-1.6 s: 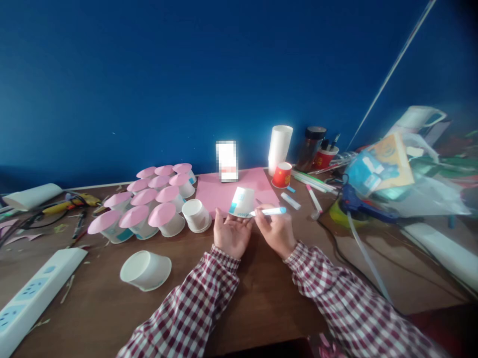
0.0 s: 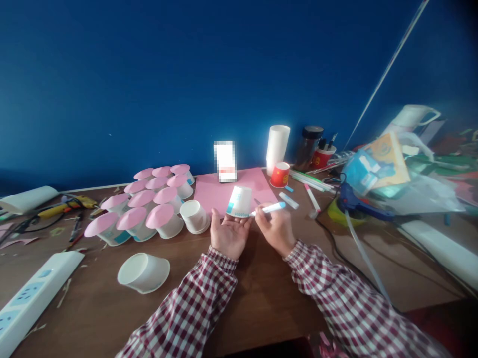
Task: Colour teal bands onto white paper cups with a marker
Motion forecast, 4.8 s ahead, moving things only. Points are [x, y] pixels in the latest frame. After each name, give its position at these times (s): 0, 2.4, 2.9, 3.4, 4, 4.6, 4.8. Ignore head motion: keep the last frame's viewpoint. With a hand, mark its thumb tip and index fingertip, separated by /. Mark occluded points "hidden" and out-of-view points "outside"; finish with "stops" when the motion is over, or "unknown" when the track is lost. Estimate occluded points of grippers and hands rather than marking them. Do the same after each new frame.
white marker with teal end: [270, 209] [122, 260] [201, 194] [212, 193] [267, 193] [268, 201] [267, 201]
white paper cup with teal band: [240, 202] [137, 272] [141, 272] stops
plain white paper cup: [194, 216] [194, 216] [194, 216] [198, 203] [245, 193] [246, 199] [245, 201]
left hand: [216, 206]/[235, 202] [236, 208]/[256, 211] unknown
right hand: [258, 208]/[257, 213] [85, 301]/[86, 261] [186, 207]/[186, 191] [194, 200]/[199, 185] [250, 188]/[257, 181] [254, 200]/[259, 187] [252, 202]/[257, 188]

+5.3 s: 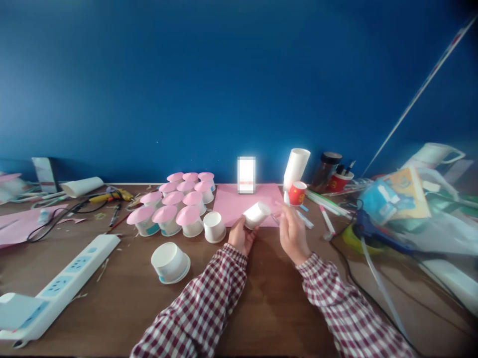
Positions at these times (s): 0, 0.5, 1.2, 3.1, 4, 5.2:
white marker with teal end: [287, 202] [312, 215] [300, 215] [287, 206] [288, 217] [293, 218]
plain white paper cup: [256, 215] [258, 216] [259, 212] [257, 215] [259, 210] [276, 216]
left hand: [244, 215]/[248, 213] [245, 215]/[249, 214] [251, 215]/[252, 213] [253, 219]/[255, 217] [253, 212]/[257, 210] [267, 221]/[274, 223]
right hand: [285, 214]/[276, 202] [314, 222]/[310, 217] [294, 218]/[295, 218] [291, 213]/[288, 202] [284, 216]/[277, 213] [288, 212]/[285, 199]

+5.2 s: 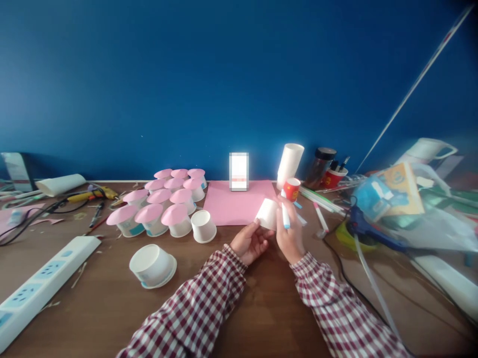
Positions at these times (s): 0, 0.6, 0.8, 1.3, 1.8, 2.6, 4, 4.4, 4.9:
white marker with teal end: [285, 216] [285, 216] [285, 215] [283, 217] [281, 217] [274, 221] stops
plain white paper cup: [267, 214] [266, 213] [265, 213] [263, 214] [263, 216] [253, 211] [254, 207] stops
left hand: [259, 220]/[266, 221] [259, 221]/[268, 221] [259, 220]/[268, 219] [252, 215]/[262, 213] [250, 215]/[263, 210] [241, 210]/[253, 205] [245, 214]/[252, 210] stops
right hand: [279, 210]/[277, 196] [279, 211]/[276, 196] [279, 210]/[276, 196] [277, 211]/[273, 197] [276, 212]/[271, 197] [266, 218]/[265, 207] [266, 220]/[264, 216] stops

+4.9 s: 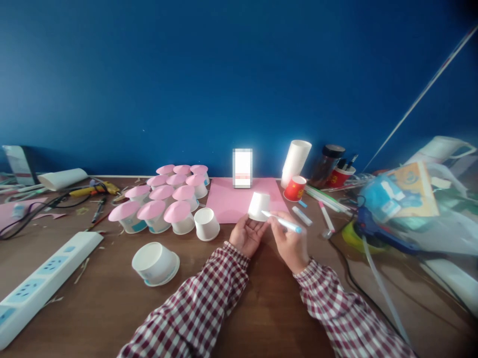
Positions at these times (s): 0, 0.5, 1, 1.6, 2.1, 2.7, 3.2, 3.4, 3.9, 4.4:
white marker with teal end: [282, 222] [282, 221] [281, 221] [280, 222] [278, 224] [296, 213] [300, 211] [298, 211] [290, 216] [288, 217]
plain white paper cup: [259, 206] [259, 206] [260, 206] [258, 206] [258, 206] [268, 208] [278, 214] [278, 215] [271, 222] [270, 221]
left hand: [249, 214]/[256, 209] [249, 214]/[255, 209] [250, 214]/[256, 209] [249, 213]/[255, 208] [249, 214]/[255, 207] [256, 216]/[261, 213] [269, 223]/[267, 210] [267, 219]/[271, 210] [262, 212]/[273, 214] [263, 213]/[271, 213]
right hand: [273, 218]/[271, 214] [273, 218]/[270, 214] [273, 218]/[270, 214] [271, 220]/[268, 217] [269, 221]/[266, 221] [285, 208]/[292, 195] [287, 207]/[294, 193] [286, 206]/[292, 193] [280, 211]/[279, 200] [278, 212]/[278, 200]

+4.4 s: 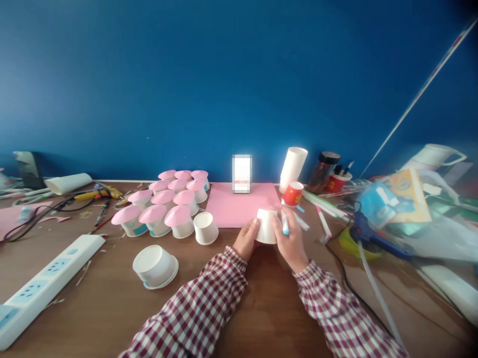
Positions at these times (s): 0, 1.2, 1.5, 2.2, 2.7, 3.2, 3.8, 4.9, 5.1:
white marker with teal end: [285, 222] [282, 223] [281, 222] [286, 222] [290, 234] [287, 236] stops
plain white paper cup: [267, 226] [265, 228] [264, 228] [260, 224] [255, 219] stops
left hand: [260, 217]/[269, 218] [255, 215]/[269, 217] [256, 215]/[268, 218] [248, 212]/[261, 215] [243, 209]/[257, 213] [247, 209]/[258, 215] [249, 210]/[259, 219] stops
right hand: [275, 217]/[275, 205] [270, 219]/[271, 208] [270, 219]/[271, 208] [279, 217]/[275, 205] [281, 229]/[276, 222] [273, 232]/[271, 228] [270, 234]/[268, 231] [272, 233]/[269, 229] [274, 232]/[271, 226]

